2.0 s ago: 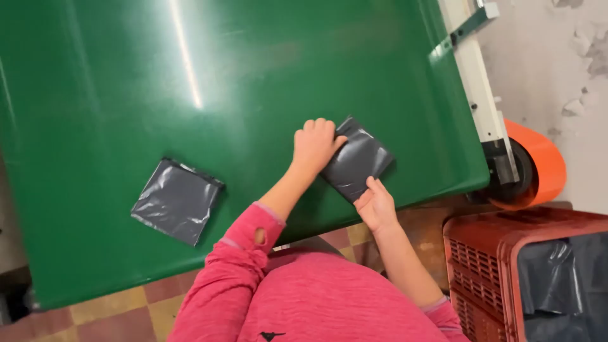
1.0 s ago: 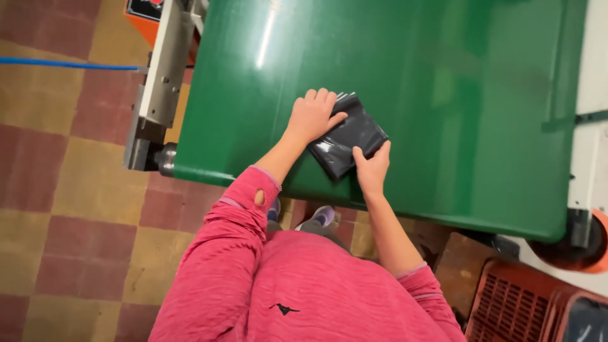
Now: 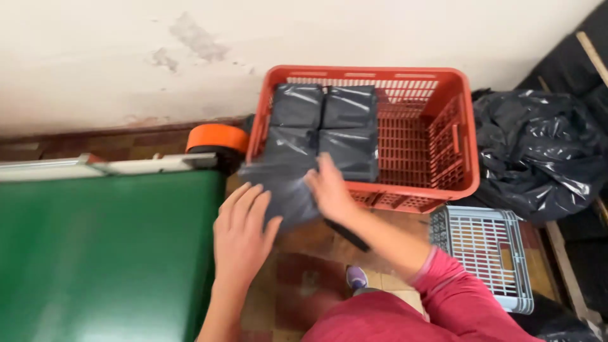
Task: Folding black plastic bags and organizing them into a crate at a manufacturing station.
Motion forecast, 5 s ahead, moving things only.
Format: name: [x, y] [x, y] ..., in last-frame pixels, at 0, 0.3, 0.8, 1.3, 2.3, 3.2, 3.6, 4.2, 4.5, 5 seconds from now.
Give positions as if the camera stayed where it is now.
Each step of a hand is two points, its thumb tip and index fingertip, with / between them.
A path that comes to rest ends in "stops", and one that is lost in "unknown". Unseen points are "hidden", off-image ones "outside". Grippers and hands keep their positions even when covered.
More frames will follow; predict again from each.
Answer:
black plastic bag: [283, 188] [329, 104] [260, 129] [260, 129] [260, 129] hidden hidden hidden hidden hidden
black plastic bag: [283, 194] [331, 107] hidden hidden hidden hidden hidden hidden hidden hidden
black plastic bag: hidden hidden hidden hidden [109, 248] outside outside outside outside [76, 313]
left hand: [276, 217]/[266, 193] [326, 188]/[320, 160] [228, 307]/[221, 298] outside [220, 309]/[191, 299] outside outside outside outside outside
right hand: [309, 174]/[316, 162] [349, 95]/[350, 86] [306, 275]/[308, 244] [302, 232]/[304, 198] [235, 252]/[227, 243] [196, 231]/[183, 220] outside [14, 334]/outside [64, 308]/[48, 318] [114, 314]/[88, 321]

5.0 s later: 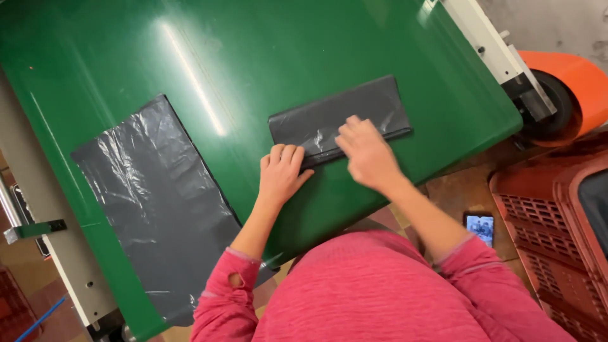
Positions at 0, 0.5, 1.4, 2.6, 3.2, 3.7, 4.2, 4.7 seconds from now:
black plastic bag: [337, 119] [346, 138] [356, 139] stops
black plastic bag: [157, 209] [157, 209] [157, 209] [152, 174] [165, 188] [160, 201] [183, 228] [212, 208]
left hand: [310, 172]/[301, 148] [344, 135]/[343, 147] [246, 270]/[249, 274] [99, 174]/[93, 169] [142, 182]/[156, 175] [73, 220]/[109, 200] [188, 275]/[189, 270] [183, 211]/[177, 209]
right hand: [351, 156]/[340, 138] [355, 178]/[342, 175] [308, 256]/[302, 247] [179, 123]/[180, 118] [188, 134]/[184, 125] [221, 199]/[207, 197] [192, 275]/[175, 265] [233, 215]/[231, 215]

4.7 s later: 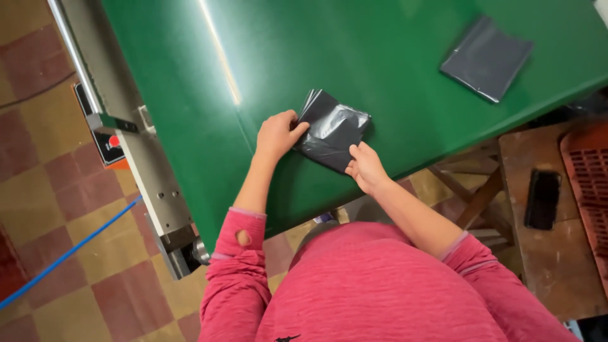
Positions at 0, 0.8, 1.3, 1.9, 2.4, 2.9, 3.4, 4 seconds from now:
black plastic bag: [486, 59] [426, 57] [448, 80] outside hidden hidden hidden hidden
black plastic bag: [333, 131] [427, 51] [439, 77] outside outside hidden hidden hidden
black plastic bag: hidden hidden hidden hidden hidden [248, 13] [301, 86] [295, 101]
left hand: [310, 127]/[297, 127] [408, 41]/[398, 37] [428, 68]/[409, 51] outside [471, 155]/[471, 141] [350, 188]/[338, 166] [282, 195]/[279, 168] [248, 109]/[243, 103]
right hand: [350, 143]/[346, 143] [447, 44]/[466, 29] [474, 73]/[512, 37] outside outside [371, 185]/[368, 154] [358, 184]/[351, 152] [360, 81]/[359, 73]

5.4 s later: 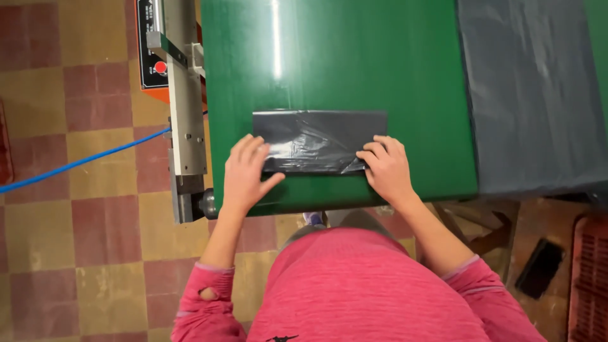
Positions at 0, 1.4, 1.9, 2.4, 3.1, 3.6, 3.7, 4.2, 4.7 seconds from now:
black plastic bag: [320, 142] [354, 196] stops
black plastic bag: [534, 90] [534, 90] [533, 59] [431, 32] [442, 40] [535, 38] [553, 31] [547, 39] [564, 52]
left hand: [281, 173]/[268, 146] [430, 212]/[454, 197] [479, 159]/[492, 143] [346, 55]/[337, 51] [363, 84]/[372, 81] [442, 110]/[418, 84] [441, 110]/[437, 96] [477, 21]/[468, 57] [522, 51]/[511, 45]
right hand: [368, 166]/[360, 155] [460, 195]/[457, 178] [566, 129]/[600, 104] outside [425, 10]/[422, 4] [519, 87]/[518, 73] [501, 98]/[497, 72] [508, 91]/[500, 86] [536, 85]/[530, 79]

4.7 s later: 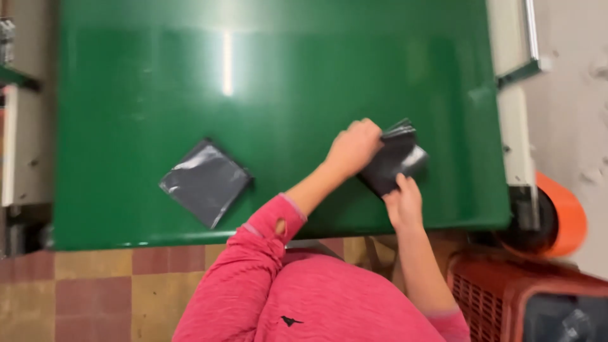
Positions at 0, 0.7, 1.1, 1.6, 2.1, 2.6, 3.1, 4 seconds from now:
black plastic bag: [206, 182] [263, 168] [269, 181] [527, 263] [572, 276] hidden hidden hidden
black plastic bag: [391, 159] [260, 154] [272, 175] [566, 277] [587, 278] outside hidden hidden
black plastic bag: hidden hidden hidden hidden hidden outside outside [190, 123]
left hand: [382, 146]/[374, 138] [253, 141]/[237, 136] [266, 157]/[258, 148] [425, 233]/[443, 218] [377, 251]/[383, 244] [346, 267]/[345, 258] [249, 238]/[244, 218] [177, 213]/[180, 196]
right hand: [400, 175]/[397, 168] [283, 169]/[293, 156] [281, 185]/[306, 154] [556, 295]/[576, 293] [591, 296]/[599, 295] [470, 234]/[484, 229] [273, 223]/[282, 196] [270, 216]/[259, 201]

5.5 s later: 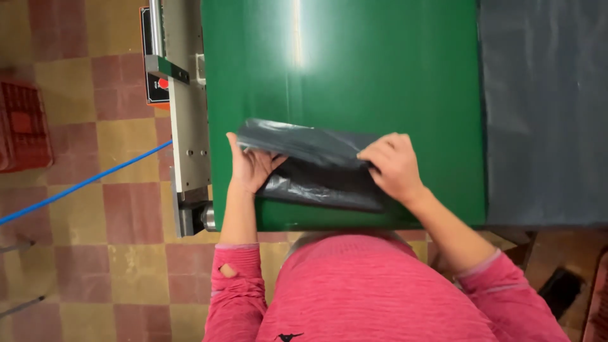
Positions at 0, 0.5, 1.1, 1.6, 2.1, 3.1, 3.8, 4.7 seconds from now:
black plastic bag: [313, 163] [342, 169] [367, 159] [367, 173] [376, 171] stops
black plastic bag: [546, 109] [546, 109] [546, 109] [546, 109] [553, 106] [542, 67] outside [592, 107]
left hand: [229, 131]/[275, 126] [291, 190]/[288, 173] [340, 133]/[344, 154] [428, 206]/[431, 180] [523, 226]/[545, 221] [542, 31]/[532, 1] [559, 107]/[532, 66] [578, 85]/[544, 82]
right hand: [371, 166]/[363, 158] [385, 202]/[377, 187] [385, 184]/[379, 183] [463, 237]/[456, 225] [546, 223]/[540, 214] outside outside [601, 128]/[594, 128]

